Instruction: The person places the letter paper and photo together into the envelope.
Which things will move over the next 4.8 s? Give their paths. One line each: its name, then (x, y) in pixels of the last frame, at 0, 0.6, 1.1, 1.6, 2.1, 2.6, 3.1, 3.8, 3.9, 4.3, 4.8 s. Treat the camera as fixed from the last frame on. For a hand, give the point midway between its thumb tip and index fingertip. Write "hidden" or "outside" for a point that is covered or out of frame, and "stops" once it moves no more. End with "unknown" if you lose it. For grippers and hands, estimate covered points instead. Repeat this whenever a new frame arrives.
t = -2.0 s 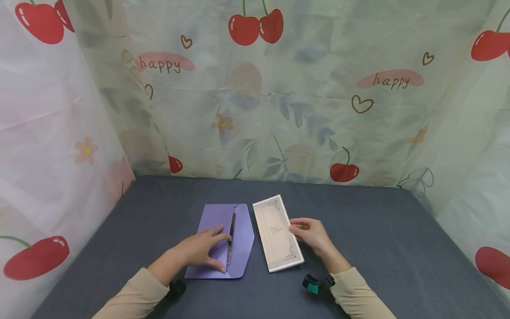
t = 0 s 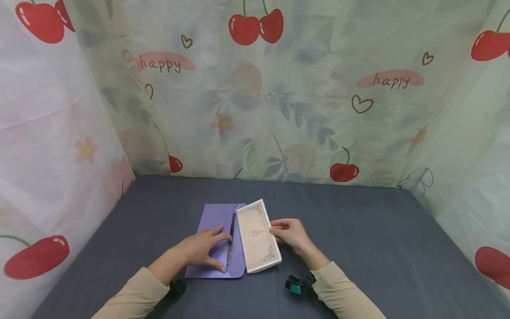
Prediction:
folded cream letter paper with ornate border: (258, 236) (255, 235) (254, 234) (251, 235) (247, 235) (244, 236) (243, 236) stops
right hand: (269, 224) (266, 224) (264, 223) (261, 224) (258, 226) (256, 227) (253, 227) (251, 228) stops

